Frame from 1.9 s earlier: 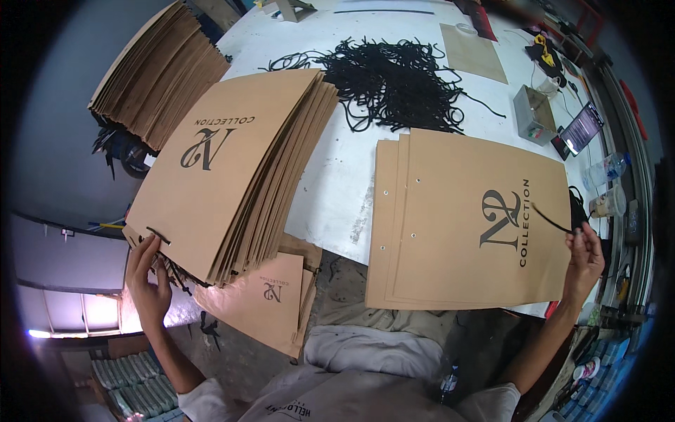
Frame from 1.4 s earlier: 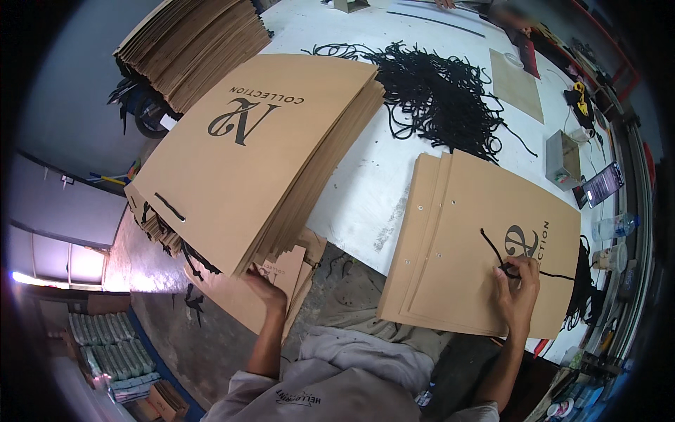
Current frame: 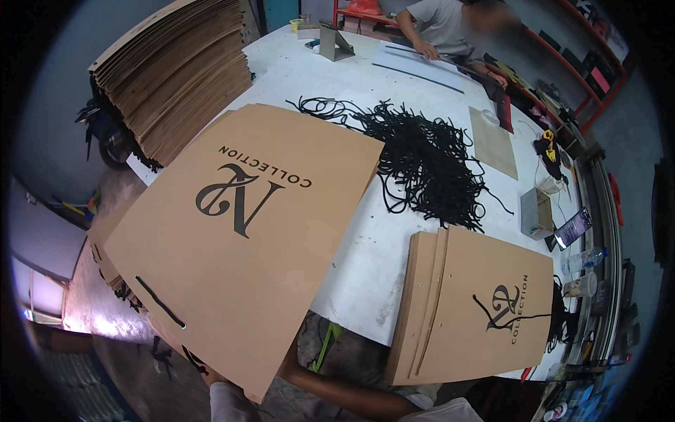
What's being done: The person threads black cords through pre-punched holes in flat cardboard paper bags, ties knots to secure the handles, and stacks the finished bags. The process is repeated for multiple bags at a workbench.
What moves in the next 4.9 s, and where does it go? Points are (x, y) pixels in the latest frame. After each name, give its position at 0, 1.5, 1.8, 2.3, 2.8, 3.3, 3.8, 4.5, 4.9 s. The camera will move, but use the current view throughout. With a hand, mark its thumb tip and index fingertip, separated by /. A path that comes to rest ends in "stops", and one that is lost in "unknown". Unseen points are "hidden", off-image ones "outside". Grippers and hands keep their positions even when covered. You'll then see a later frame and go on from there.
brown paper bag with black handles: (243, 227) (251, 198) stops
stack of brown paper bags with handles: (241, 241) (275, 228) stops
black cord: (504, 322) (516, 325) (517, 327) (529, 327) (501, 313) (498, 312) (501, 317) (495, 322) (488, 323)
left hand: (208, 347)/(208, 348) (357, 343)/(353, 340) (425, 308)/(418, 289) (431, 310)/(429, 284) (434, 306)/(432, 280) (433, 298)/(435, 284) (431, 297)/(435, 287) (420, 295)/(424, 289) (406, 298)/(411, 293)
right hand: (279, 334)/(301, 299) (471, 317)/(476, 315) (464, 333)/(467, 327) (482, 322)/(484, 316) (458, 294)/(460, 291) (452, 292)/(455, 288) (447, 294)/(448, 289) (440, 297)/(441, 296) (437, 304)/(439, 294)

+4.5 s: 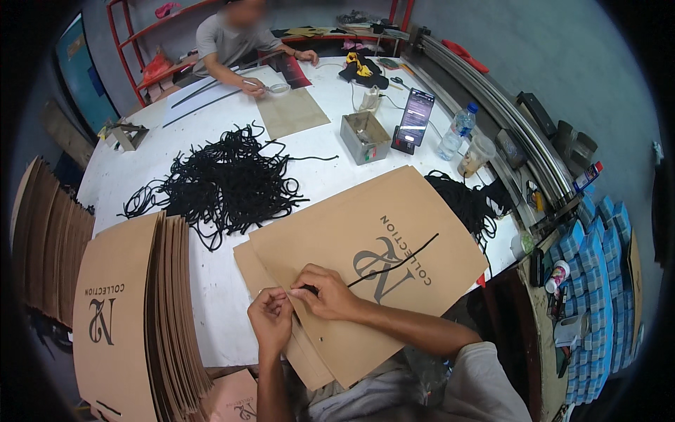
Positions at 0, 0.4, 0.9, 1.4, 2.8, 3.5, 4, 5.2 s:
brown paper bag with logo: (371, 269) (372, 269) (372, 269) (372, 269) (372, 269) (372, 269) (372, 269) (352, 268)
black cord: (364, 279) (356, 285) (357, 292) (340, 268) (340, 269) (333, 265) (329, 263) (318, 262)
left hand: (286, 299)/(285, 291) (273, 311)/(274, 304) (257, 306)/(292, 291) (281, 308)/(274, 299) (292, 296)/(291, 290) (266, 308)/(269, 306) (328, 336)/(308, 320) (308, 331)/(309, 319)
right hand: (296, 292)/(298, 290) (299, 299)/(295, 289) (301, 307)/(295, 302) (290, 300)/(289, 294) (294, 299)/(292, 296) (306, 305)/(302, 290) (373, 310)/(377, 305) (321, 322)/(320, 318)

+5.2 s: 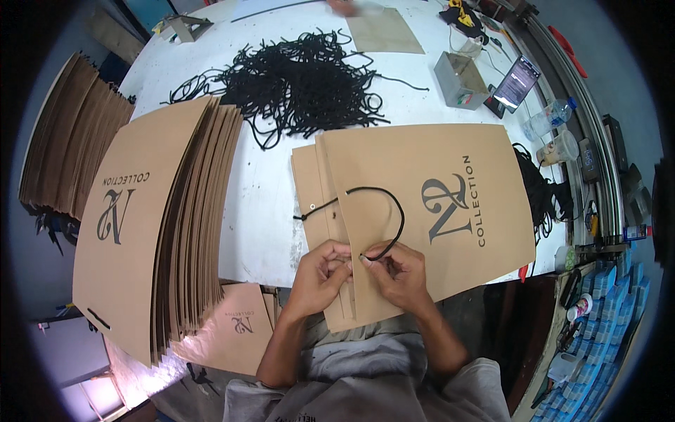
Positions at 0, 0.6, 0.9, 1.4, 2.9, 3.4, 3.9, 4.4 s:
brown paper bag with logo: (432, 211) (438, 214) (444, 213) (444, 213) (444, 213) (444, 213) (436, 219) (448, 221)
black cord: (382, 191) (381, 191) (379, 193) (392, 191) (365, 201) (367, 205) (366, 237) hidden
left hand: (350, 264)/(355, 251) (351, 259)/(353, 248) (325, 264)/(328, 252) (347, 265)/(355, 246) (357, 249)/(361, 239) (352, 271)/(356, 269) (382, 324)/(391, 307) (265, 253)/(274, 237)
right hand: (368, 259)/(370, 254) (364, 258)/(365, 253) (363, 255)/(368, 246) (358, 259)/(355, 250) (367, 238)/(359, 239) (355, 252)/(353, 242) (542, 209)/(542, 202) (544, 217)/(543, 223)

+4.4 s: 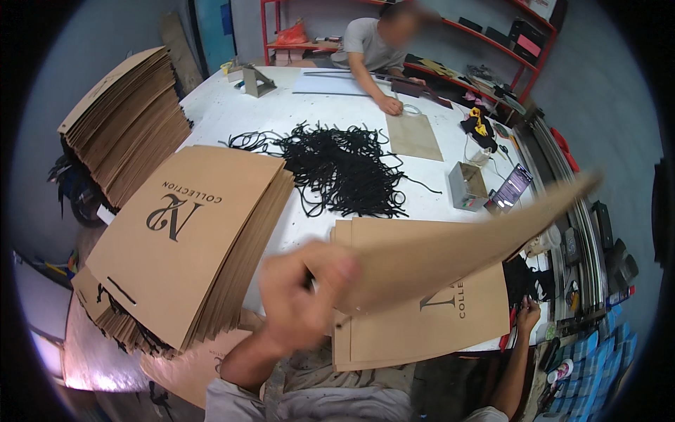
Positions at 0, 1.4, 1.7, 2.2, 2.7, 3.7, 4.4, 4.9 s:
brown paper bag with logo: (443, 256) (415, 293) (418, 294) (415, 292) (416, 289) (414, 288) (422, 289) (422, 292)
black cord: hidden (332, 308) (333, 308) (334, 306) (333, 303) (326, 276) stops
black cord: (525, 300) (427, 289) (427, 289) (427, 289) (427, 289) (430, 278) (406, 270) (395, 282)
left hand: (357, 263)/(352, 261) (336, 283)/(331, 279) (331, 285)/(326, 286) (329, 286)/(327, 276) (323, 281)/(322, 281) (344, 283)/(336, 282) (349, 288)/(352, 277) (331, 290)/(330, 285)
right hand: (526, 297)/(526, 303) (483, 255)/(489, 248) (495, 257)/(497, 259) (491, 256)/(492, 256) (473, 250)/(481, 236) (446, 303)/(445, 296) (364, 284)/(366, 279) (352, 294)/(355, 284)

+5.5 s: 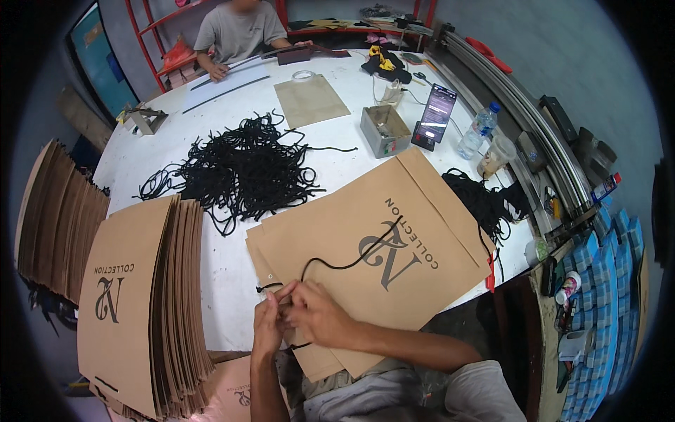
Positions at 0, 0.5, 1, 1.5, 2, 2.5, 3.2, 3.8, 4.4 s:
brown paper bag with logo: (377, 260) (377, 260) (377, 260) (377, 260) (377, 260) (377, 260) (377, 260) (367, 260) (360, 259)
black cord: (337, 267) (331, 271) (332, 268) (333, 270) (337, 270) (332, 271) (326, 257) (321, 247) (316, 259)
left hand: (266, 290)/(291, 284) (291, 303)/(295, 291) (275, 310)/(265, 303) (276, 299)/(271, 289) (282, 297)/(280, 290) (262, 318)/(265, 319) (311, 326)/(288, 309) (296, 304)/(296, 292) (312, 322)/(298, 291)
right hand: (293, 321)/(289, 317) (285, 346)/(268, 344) (280, 295)/(284, 293) (285, 295)/(282, 295) (286, 295)/(283, 282) (288, 306)/(281, 297) (356, 295)/(357, 292) (333, 300)/(334, 297) (323, 314)/(323, 311)

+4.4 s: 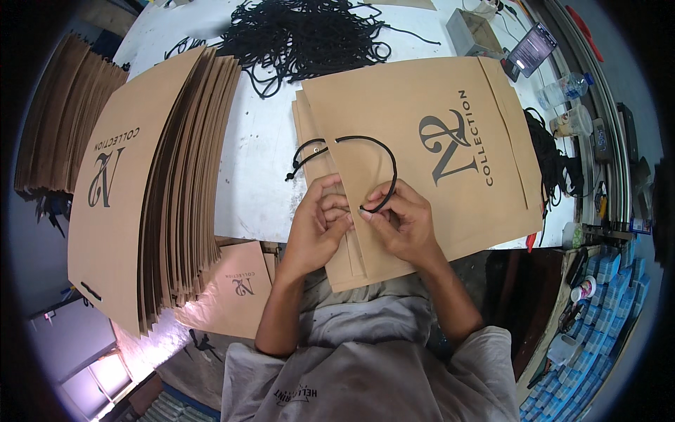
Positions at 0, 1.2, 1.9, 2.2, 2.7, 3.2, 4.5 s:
brown paper bag with logo: (427, 158) (428, 162) (430, 161) (432, 158) (434, 159) (443, 154) (434, 150)
black cord: (378, 142) (378, 142) (381, 141) (382, 140) (382, 139) (378, 143) (348, 162)
left hand: (351, 217)/(343, 176) (340, 213)/(337, 181) (338, 212)/(340, 199) (346, 212)/(339, 190) (351, 218)/(348, 194) (347, 214)/(347, 191) (337, 209)/(329, 198)
right hand: (368, 211)/(369, 207) (376, 211)/(383, 197) (378, 208)/(379, 202) (374, 211)/(377, 201) (371, 211)/(369, 204) (364, 206)/(365, 192) (353, 194)/(353, 189)

